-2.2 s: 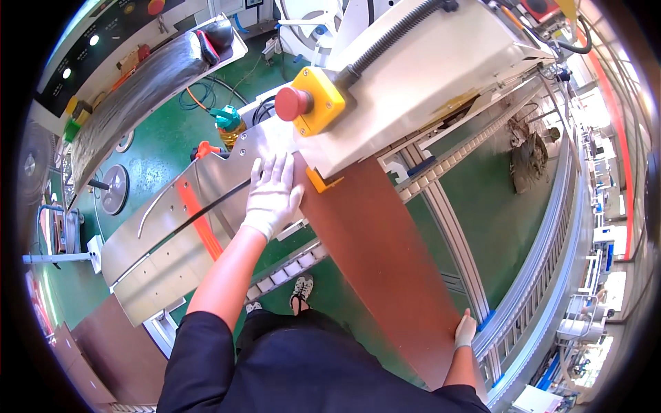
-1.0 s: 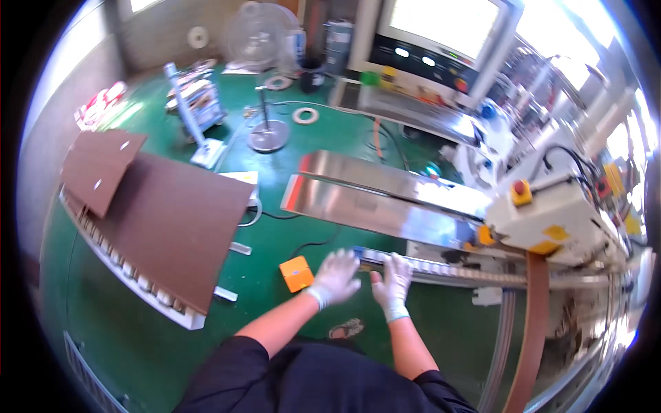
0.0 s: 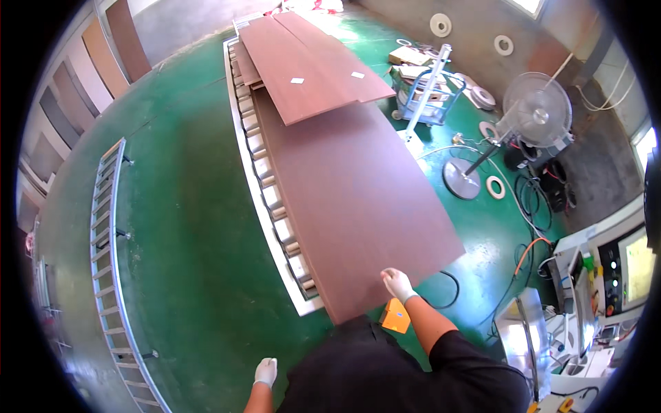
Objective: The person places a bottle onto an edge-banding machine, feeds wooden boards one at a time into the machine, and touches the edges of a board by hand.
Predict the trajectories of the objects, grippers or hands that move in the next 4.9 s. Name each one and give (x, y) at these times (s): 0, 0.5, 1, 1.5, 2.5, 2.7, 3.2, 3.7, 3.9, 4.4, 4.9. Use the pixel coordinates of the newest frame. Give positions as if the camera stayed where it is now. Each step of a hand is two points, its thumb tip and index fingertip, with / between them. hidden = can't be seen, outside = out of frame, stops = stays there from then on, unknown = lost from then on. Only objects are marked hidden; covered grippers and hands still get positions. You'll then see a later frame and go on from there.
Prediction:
wide notched brown wooden board: (287, 68) (287, 68) (280, 60) (287, 101) (315, 270) (330, 320) (321, 324) (280, 327) (279, 378) outside outside
left hand: (266, 362)/(270, 364) (274, 355)/(276, 361) (263, 324)/(265, 330) (268, 327)/(270, 331) (227, 194)/(244, 200) (226, 192)/(240, 199) (221, 189)/(233, 197) (217, 208)/(240, 216) (219, 215)/(244, 226) (277, 292)/(296, 309) (354, 368)/(361, 376)
right hand: (376, 275)/(376, 274) (302, 146)/(300, 154) (291, 123)/(290, 129) (333, 228)/(327, 229) (379, 409)/(373, 399) outside/(360, 410) outside outside outside outside outside

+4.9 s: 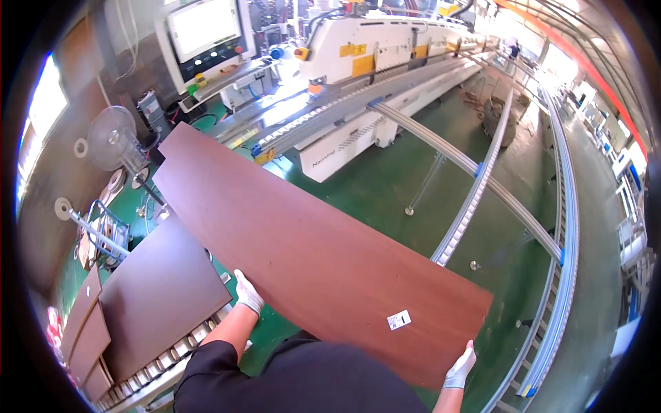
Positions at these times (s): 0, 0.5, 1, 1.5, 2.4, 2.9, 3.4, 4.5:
wide notched brown wooden board: (299, 258) (322, 231) (382, 246) (391, 260) (361, 254) (361, 257) (366, 246) (313, 187)
left hand: (237, 269)/(255, 261) (257, 231)/(271, 230) (319, 259)/(325, 261) (321, 267)/(322, 267) (329, 272)/(331, 275) (318, 276)/(318, 281) (333, 274)/(336, 281) (288, 218)/(298, 220)
right hand: (472, 341)/(464, 337) (469, 328)/(462, 322) (436, 331)/(430, 334) (427, 349)/(425, 349) (425, 360)/(427, 358) (459, 298)/(463, 297) (483, 268)/(486, 266) (422, 212)/(431, 214)

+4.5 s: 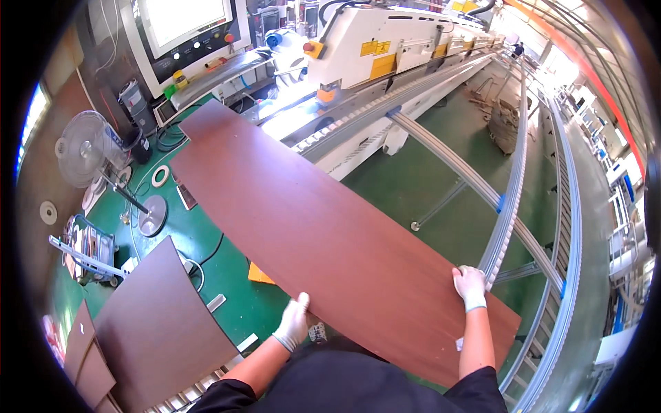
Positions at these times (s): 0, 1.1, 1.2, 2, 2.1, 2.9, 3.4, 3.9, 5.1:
wide notched brown wooden board: (330, 243) (333, 199) (334, 200) (324, 168) (326, 164) (345, 183) (341, 174) (360, 155) (439, 107)
left hand: (304, 292)/(314, 286) (291, 234)/(301, 245) (295, 239)/(303, 252) (263, 162)/(257, 160) (269, 158)/(262, 157) (279, 175)/(279, 159) (280, 163)/(282, 151) (302, 146)/(305, 136) (290, 180)/(275, 164)
right hand: (452, 271)/(460, 271) (459, 236)/(463, 252) (461, 236)/(464, 252) (436, 344)/(422, 329) (437, 324)/(425, 312) (450, 337)/(438, 330) (443, 329)/(428, 322) (460, 303)/(444, 295) (350, 179)/(352, 173)

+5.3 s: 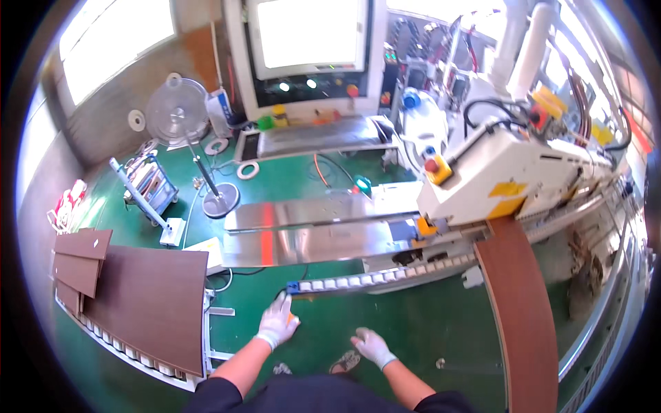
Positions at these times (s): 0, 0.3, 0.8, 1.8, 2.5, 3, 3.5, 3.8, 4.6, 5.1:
narrow brown wooden board: (85, 244) (85, 244) (85, 244) (85, 244) (85, 244) (85, 244) (95, 253) (93, 261) (103, 307) (131, 338)
left hand: (297, 320)/(287, 297) (254, 383)/(250, 380) (211, 395)/(215, 396) (191, 387)/(198, 389) (175, 388)/(180, 392) (154, 356)/(149, 360) (147, 341)/(141, 347) (147, 339)/(142, 346) (150, 345)/(147, 345) (126, 342)/(137, 334)
right hand: (352, 339)/(358, 331) (351, 376)/(362, 378) (264, 350)/(276, 350) (127, 259)/(131, 262) (106, 267)/(109, 271) (145, 312)/(138, 306) (117, 245)/(116, 250) (109, 257)/(111, 258) (179, 342)/(185, 346) (323, 406)/(320, 399)

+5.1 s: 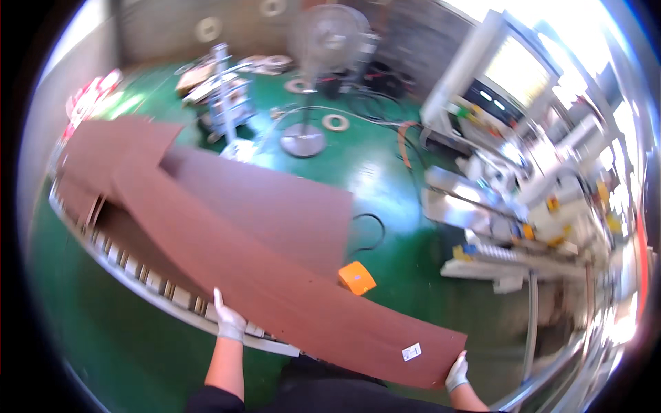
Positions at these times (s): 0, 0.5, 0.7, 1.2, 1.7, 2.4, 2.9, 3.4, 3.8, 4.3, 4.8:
narrow brown wooden board: (268, 289) (420, 384) (441, 400) (453, 381) (469, 408) outside outside (433, 404) (437, 405) (440, 405) (455, 404)
left hand: (212, 288)/(232, 276) (303, 342)/(330, 337) (357, 352)/(378, 348) (429, 354)/(433, 355) (449, 344)/(446, 347) (455, 357)/(446, 352) (453, 364)/(442, 361) (451, 392)/(443, 390) (450, 391)/(444, 388) (448, 391)/(441, 388) (445, 392)/(437, 391)
right hand: (462, 350)/(451, 346) outside outside outside outside outside outside outside outside outside outside

